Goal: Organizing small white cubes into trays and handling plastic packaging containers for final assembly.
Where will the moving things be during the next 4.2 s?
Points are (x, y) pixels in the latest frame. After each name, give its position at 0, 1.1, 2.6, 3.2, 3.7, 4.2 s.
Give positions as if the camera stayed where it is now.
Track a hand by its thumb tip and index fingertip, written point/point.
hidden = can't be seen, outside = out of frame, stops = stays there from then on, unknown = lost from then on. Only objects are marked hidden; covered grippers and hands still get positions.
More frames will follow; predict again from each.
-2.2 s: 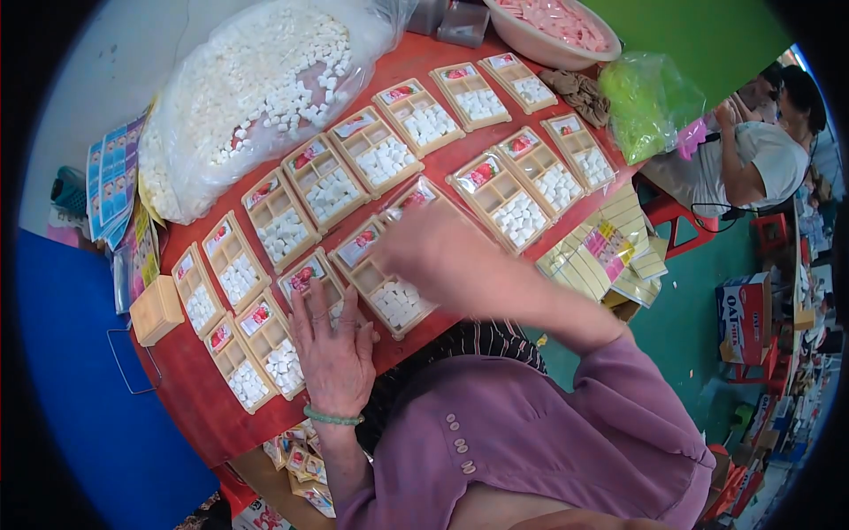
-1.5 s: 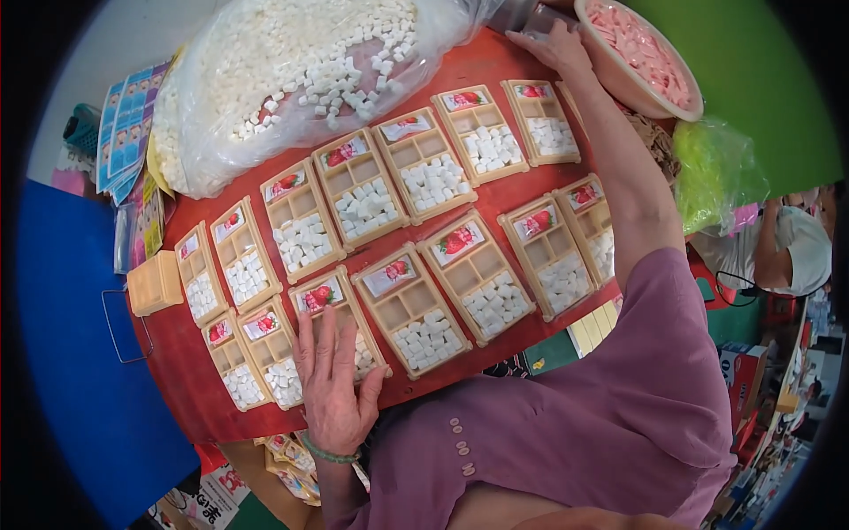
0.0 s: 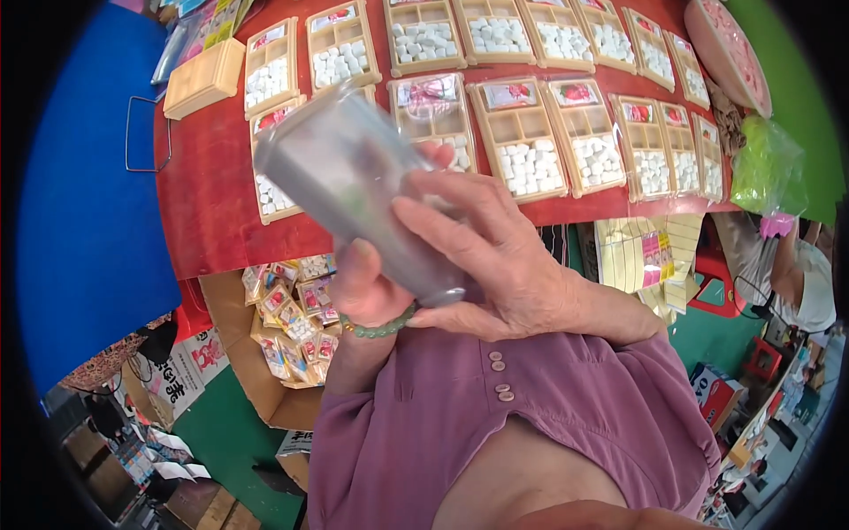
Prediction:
stack of clear plastic lids: (365, 189) (334, 282) (369, 288) (393, 286) (398, 265) (407, 271)
clear plastic lid: hidden hidden (432, 268) (656, 175) (699, 157) (707, 145)
left hand: (352, 246)/(385, 137) (391, 285)/(362, 193) (400, 303)/(379, 227) (362, 338)/(385, 228) (363, 334)/(382, 198) (398, 301)/(414, 193)
right hand: (424, 319)/(415, 196) (435, 301)/(423, 297) (463, 283)/(461, 289) (468, 321)/(465, 302) (719, 120)/(726, 109) (728, 111)/(735, 112)

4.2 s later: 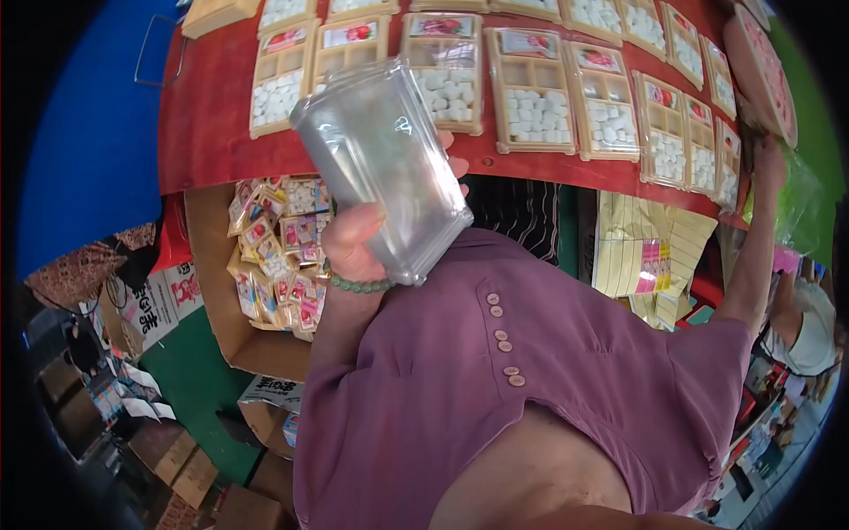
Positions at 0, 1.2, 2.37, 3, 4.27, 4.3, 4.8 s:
stack of clear plastic lids: (382, 170) (337, 194) (200, 119) (189, 134) stops
clear plastic lid: hidden hidden (350, 184) (334, 188) (369, 94) (368, 92) (351, 72)
clear plastic lid: hidden hidden hidden hidden (281, 191) (282, 191) (301, 162)
left hand: (369, 216)/(413, 116) (388, 242)/(375, 160) (232, 126)/(167, 118) (363, 222)/(289, 138) (293, 173)/(276, 111) (295, 171)/(272, 111) (335, 175)/(284, 104)
right hand: (755, 137)/(762, 140) (365, 212)/(376, 215) (399, 193)/(409, 200) (372, 210)/(381, 203) (395, 90)/(407, 60) (395, 81)/(410, 52) (375, 44)/(408, 35)

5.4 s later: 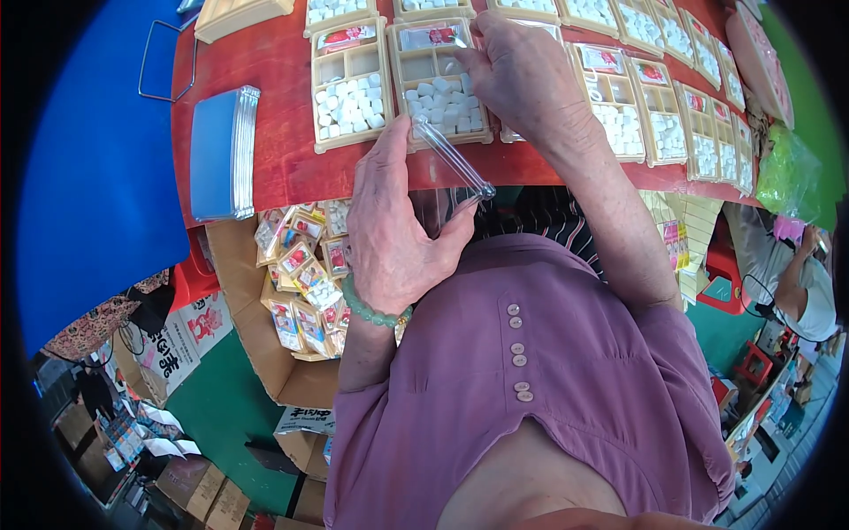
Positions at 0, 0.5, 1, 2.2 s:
clear plastic lid: (444, 182) (454, 180) (413, 175) (390, 206)
left hand: (463, 207)/(399, 117) (459, 199)/(418, 112) (459, 198)/(363, 125) (320, 196)/(318, 179)
right hand: (466, 49)/(498, 49) (471, 64)/(482, 62) (471, 92)/(483, 76) (418, 147)/(427, 156)

